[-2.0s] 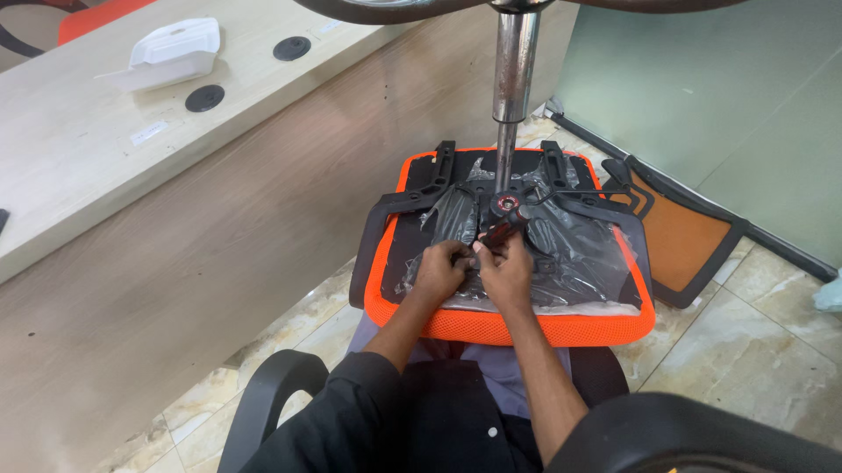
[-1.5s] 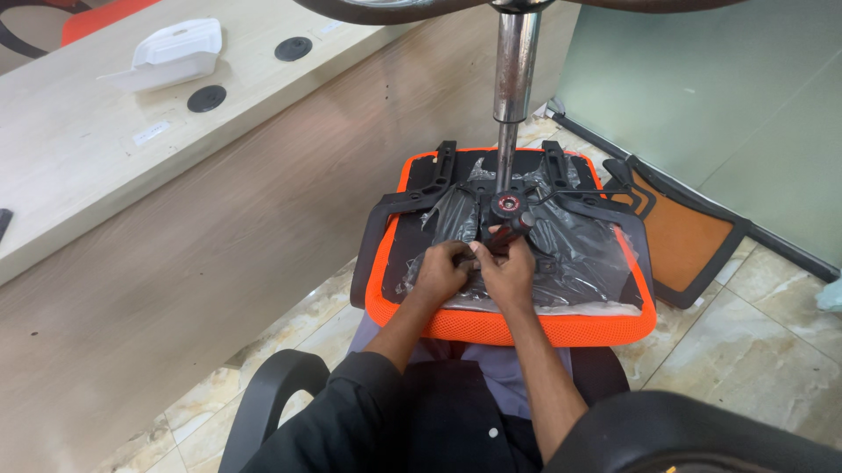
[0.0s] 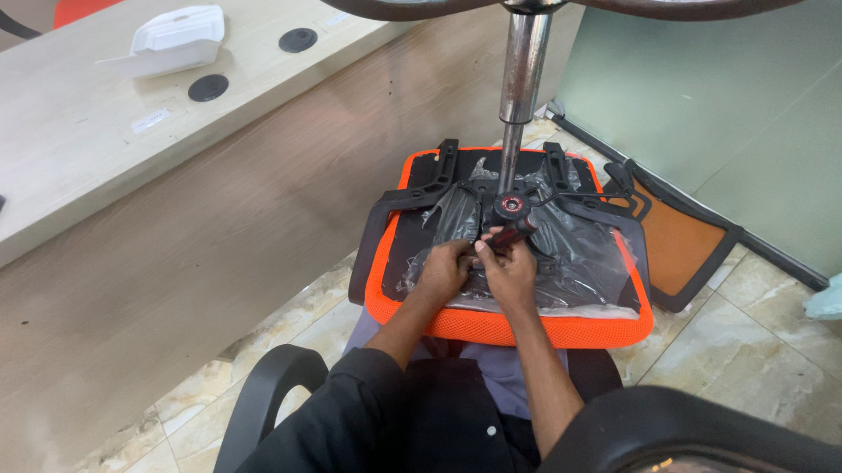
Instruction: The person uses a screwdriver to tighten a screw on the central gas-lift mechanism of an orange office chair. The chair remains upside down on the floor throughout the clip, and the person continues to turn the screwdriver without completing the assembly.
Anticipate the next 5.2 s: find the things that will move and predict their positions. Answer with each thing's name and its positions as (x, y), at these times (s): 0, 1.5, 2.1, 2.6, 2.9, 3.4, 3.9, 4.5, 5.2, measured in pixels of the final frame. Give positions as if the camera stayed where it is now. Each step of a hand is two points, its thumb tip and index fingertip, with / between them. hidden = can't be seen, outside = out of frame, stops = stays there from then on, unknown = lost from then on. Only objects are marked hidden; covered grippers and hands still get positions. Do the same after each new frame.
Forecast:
screwdriver with dark red handle: (503, 236) (499, 238) (496, 241) (495, 242) (499, 240) (485, 244) (492, 241) (500, 240) (493, 237)
right hand: (481, 247)/(491, 232) (481, 248)/(491, 228) (467, 250)/(482, 236) (466, 251)/(481, 242) (471, 246)/(485, 232) (465, 255)/(474, 229) (470, 250)/(480, 229) (480, 245)/(492, 228) (466, 249)/(484, 241)

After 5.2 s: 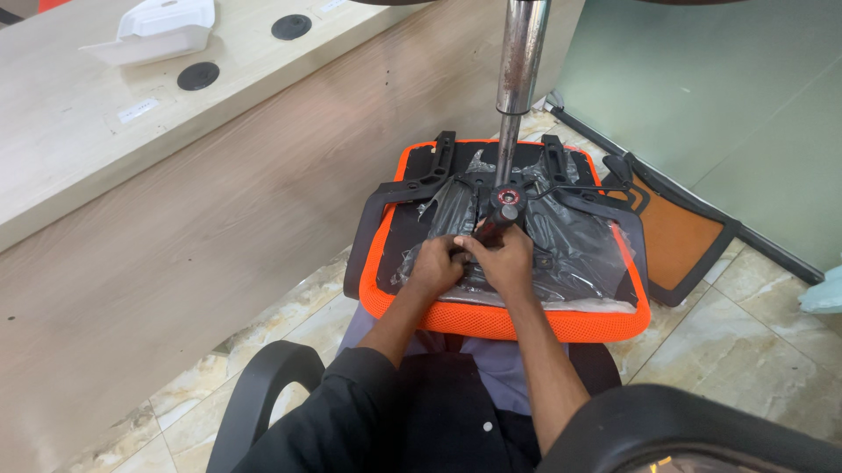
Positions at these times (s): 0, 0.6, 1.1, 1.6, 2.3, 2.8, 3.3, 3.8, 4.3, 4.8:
screwdriver with dark red handle: (491, 229) (491, 233) (512, 235) (499, 237) (504, 233) stops
right hand: (463, 241)/(481, 232) (465, 243)/(479, 234) (488, 235)/(499, 227) (474, 241)/(488, 223) (485, 243)/(496, 224) (483, 240)/(499, 229) (477, 243)/(490, 232) (483, 240)/(495, 228) (481, 242)/(494, 233) (480, 242)/(493, 241)

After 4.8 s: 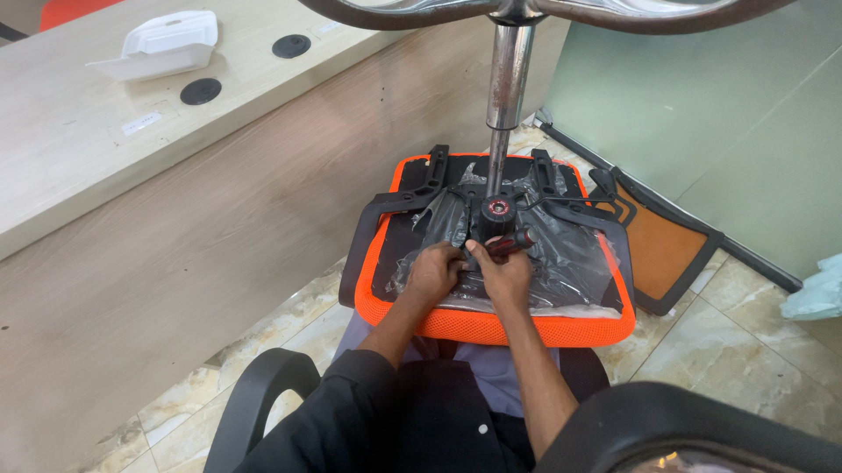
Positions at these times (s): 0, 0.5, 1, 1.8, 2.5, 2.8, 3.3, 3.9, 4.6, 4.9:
right hand: (473, 250)/(486, 249) (473, 248)/(489, 242) (474, 250)/(489, 236) (475, 245)/(489, 238) (474, 250)/(487, 234) (473, 248)/(483, 234) (478, 246)/(492, 235) (479, 247)/(495, 230) (480, 250)/(492, 240) (484, 261)/(496, 230)

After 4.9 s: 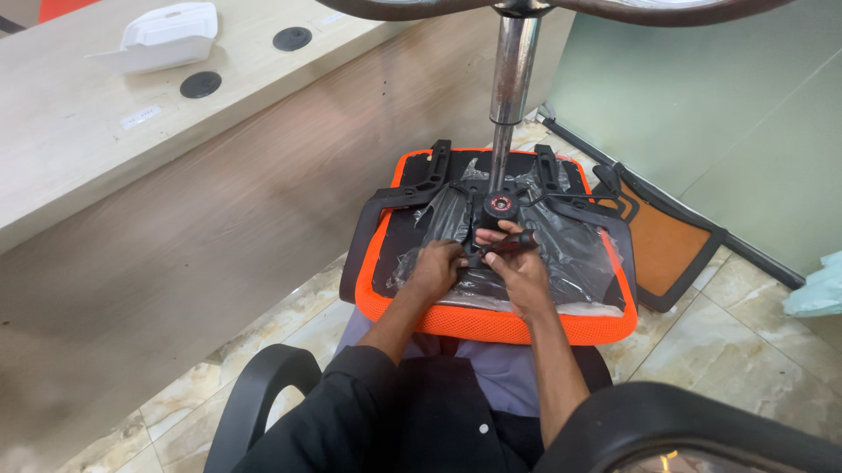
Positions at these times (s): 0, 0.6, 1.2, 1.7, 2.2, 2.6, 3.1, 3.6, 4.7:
screwdriver with dark red handle: (505, 244) (594, 245) (588, 263) (571, 289) (563, 290) (566, 288) (573, 272) (578, 255) (575, 255)
orange office chair with chrome base: (497, 236) (495, 238) (494, 236) (481, 240) stops
left hand: (466, 259)/(465, 256) (467, 272)/(459, 256) (468, 271)/(460, 255) (474, 262)/(446, 237) (496, 267)/(509, 234) (495, 280)/(514, 257) (499, 297)/(514, 266) (504, 281)/(518, 266) (504, 281)/(517, 256)
right hand: (487, 258)/(501, 226) (583, 219)/(587, 237) (569, 272)/(578, 257) (553, 293)/(569, 282) (547, 290)/(568, 285) (548, 289)/(571, 286) (550, 272)/(577, 274) (564, 250)/(583, 239) (553, 250)/(581, 243)

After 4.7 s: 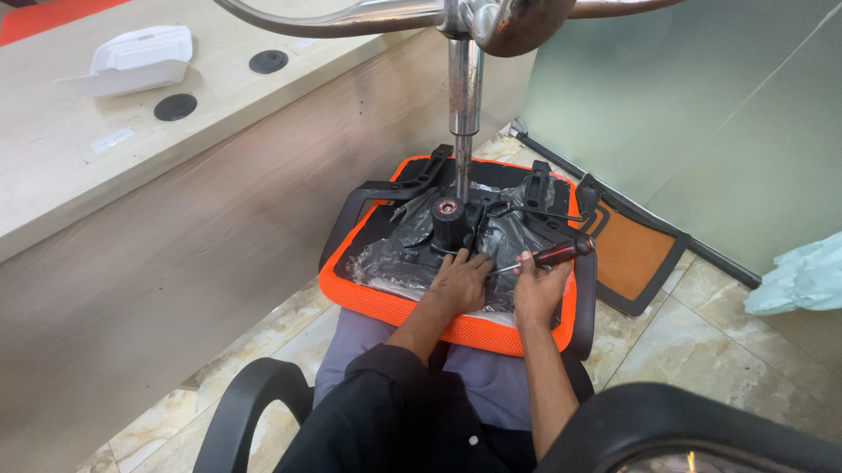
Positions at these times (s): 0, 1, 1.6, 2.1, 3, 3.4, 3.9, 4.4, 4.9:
screwdriver with dark red handle: (545, 259) (539, 236) (542, 243) (535, 242) (531, 239) (534, 240) (533, 238) (542, 243) (535, 246)
left hand: (480, 286)/(492, 261) (490, 287)/(489, 279) (491, 278)/(494, 269) (495, 280)/(497, 266) stops
right hand: (524, 254)/(550, 247) (520, 233)/(539, 231) (523, 239)/(547, 234) (518, 238)/(535, 237) (515, 246)/(526, 228) (511, 246)/(525, 227) (515, 243)/(521, 229) (519, 233)/(524, 235) (506, 247)/(520, 237)

